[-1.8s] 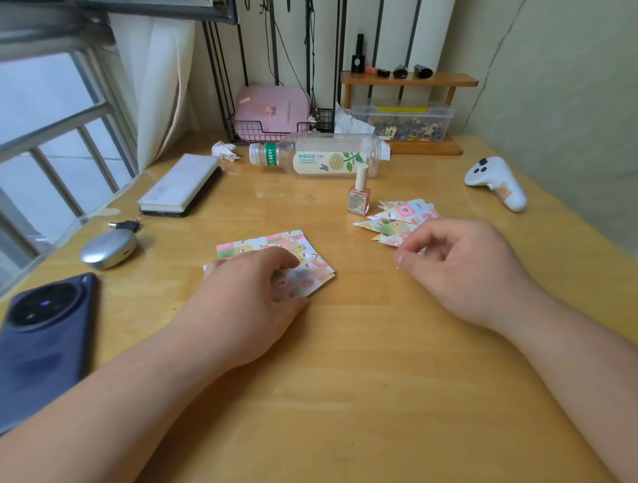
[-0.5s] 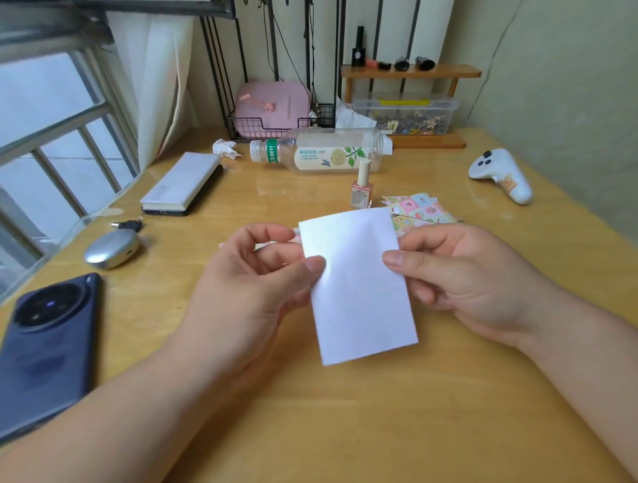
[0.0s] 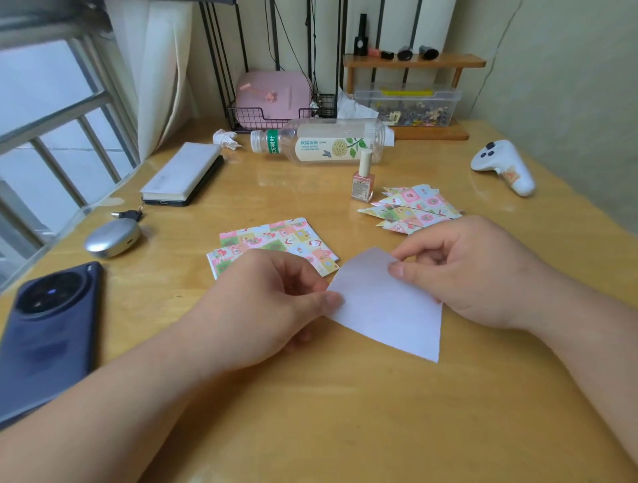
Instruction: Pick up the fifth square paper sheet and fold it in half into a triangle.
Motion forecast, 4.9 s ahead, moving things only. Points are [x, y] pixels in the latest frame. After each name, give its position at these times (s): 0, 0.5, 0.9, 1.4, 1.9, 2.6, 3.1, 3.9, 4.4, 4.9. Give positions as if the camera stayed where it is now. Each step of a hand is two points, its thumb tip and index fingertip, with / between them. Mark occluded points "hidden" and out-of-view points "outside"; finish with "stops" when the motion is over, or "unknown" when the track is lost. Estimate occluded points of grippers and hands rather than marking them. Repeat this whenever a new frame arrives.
patterned origami paper sheet with white back: [387, 304] [373, 330] [383, 335] [378, 339] stops
left hand: [339, 293]/[325, 306] [328, 336]/[314, 331] [369, 374]/[336, 351] [346, 376]/[350, 349] [349, 360]/[353, 344] [349, 371]/[354, 336] [351, 366]/[353, 336] [349, 372]/[354, 341] [342, 382]/[324, 351] [343, 381]/[321, 352]
right hand: [388, 263]/[386, 267] [366, 292]/[365, 297] [371, 315]/[363, 303] [370, 320]/[365, 304] [376, 330]/[360, 306] [382, 331]/[362, 309] stops

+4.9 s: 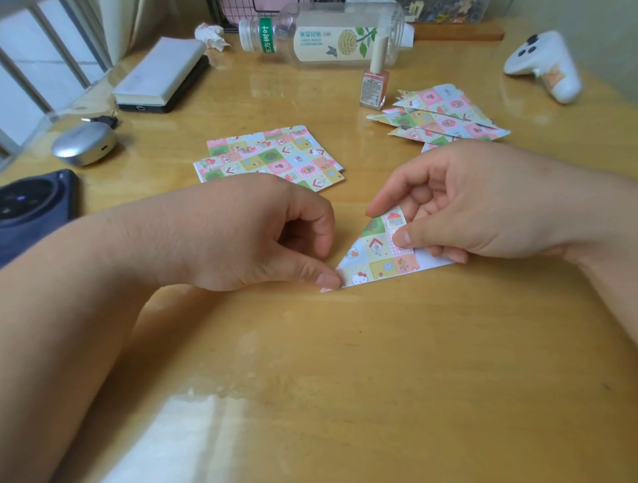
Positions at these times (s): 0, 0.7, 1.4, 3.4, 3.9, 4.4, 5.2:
patterned origami paper sheet with white back: [385, 251] [386, 252] [387, 252] [394, 233] [394, 244] [394, 246] [400, 244]
left hand: [347, 286]/[322, 259] [344, 292]/[347, 280] [338, 294]/[347, 288] [368, 305]/[347, 289] [351, 320]/[341, 282] [338, 315]/[350, 273] [387, 252]/[370, 220]

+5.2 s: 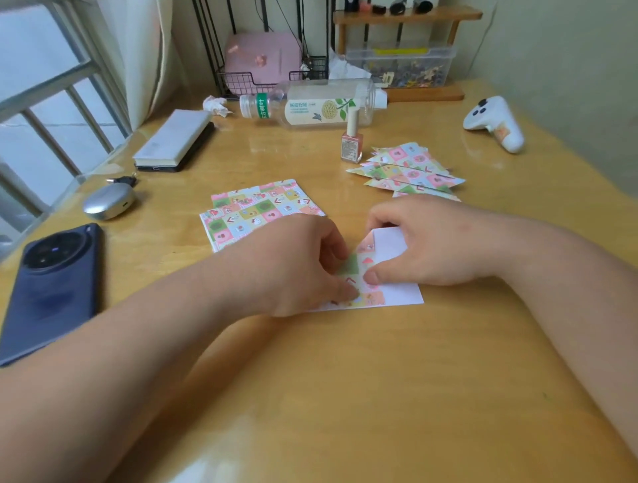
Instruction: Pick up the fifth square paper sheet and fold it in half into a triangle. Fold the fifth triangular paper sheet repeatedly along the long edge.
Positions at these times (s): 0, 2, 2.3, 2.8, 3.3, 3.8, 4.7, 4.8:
patterned origami paper sheet with white back: [371, 279] hidden [337, 219] [333, 208] [318, 192] [318, 201] stops

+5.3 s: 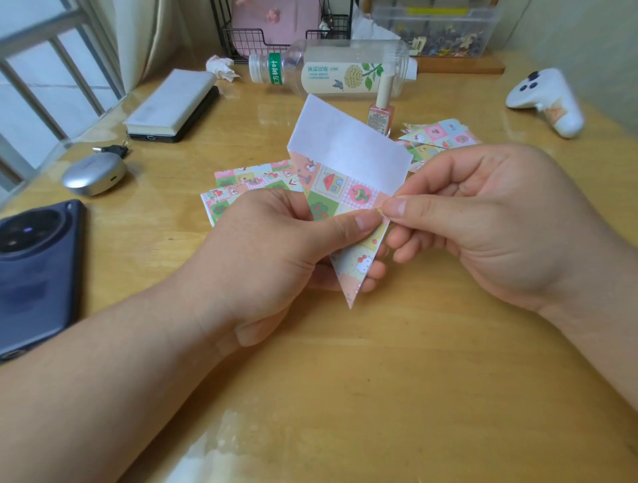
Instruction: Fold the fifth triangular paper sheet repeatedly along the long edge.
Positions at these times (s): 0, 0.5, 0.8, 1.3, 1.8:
patterned origami paper sheet with white back: [348, 188] [349, 188] [352, 190] [363, 180] hidden
right hand: [382, 210]/[395, 208] [380, 213]/[396, 207] [389, 219]/[395, 147] [389, 211]/[413, 135] unknown

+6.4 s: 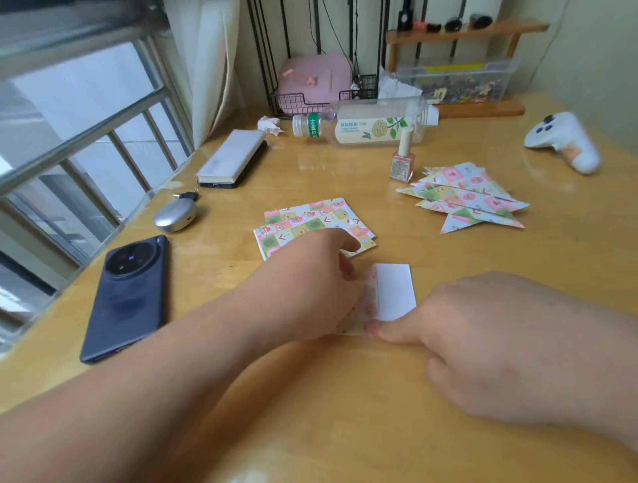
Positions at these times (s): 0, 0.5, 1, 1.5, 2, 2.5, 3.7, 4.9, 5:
patterned origami paper sheet with white back: hidden [389, 267] [370, 279] [383, 282] [364, 278] [367, 285] stops

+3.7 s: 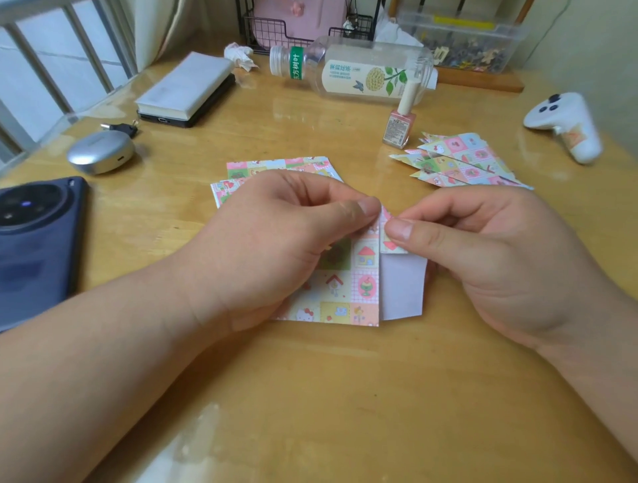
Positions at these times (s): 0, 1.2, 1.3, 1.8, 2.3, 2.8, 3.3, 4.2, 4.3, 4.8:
patterned origami paper sheet with white back: [363, 277] [361, 275] [360, 274] [360, 274] [360, 275] [356, 279] [357, 277] [340, 243] [357, 258] [387, 328]
left hand: [390, 209]/[384, 224] [384, 209]/[382, 220] [383, 211]/[382, 222] [384, 218]/[378, 222] [383, 219]/[380, 223] [385, 224]/[380, 231] [391, 215]/[381, 239] [361, 175]/[353, 195] [379, 196]/[375, 214] [370, 253]/[372, 270]
right hand: [394, 231]/[388, 234] [391, 237]/[394, 245] [399, 234]/[395, 244] [397, 235]/[396, 245] [382, 234]/[393, 243] [379, 242]/[388, 243] [392, 235]/[381, 232] [432, 207]/[414, 208] [405, 207]/[387, 217] [390, 264]/[395, 285]

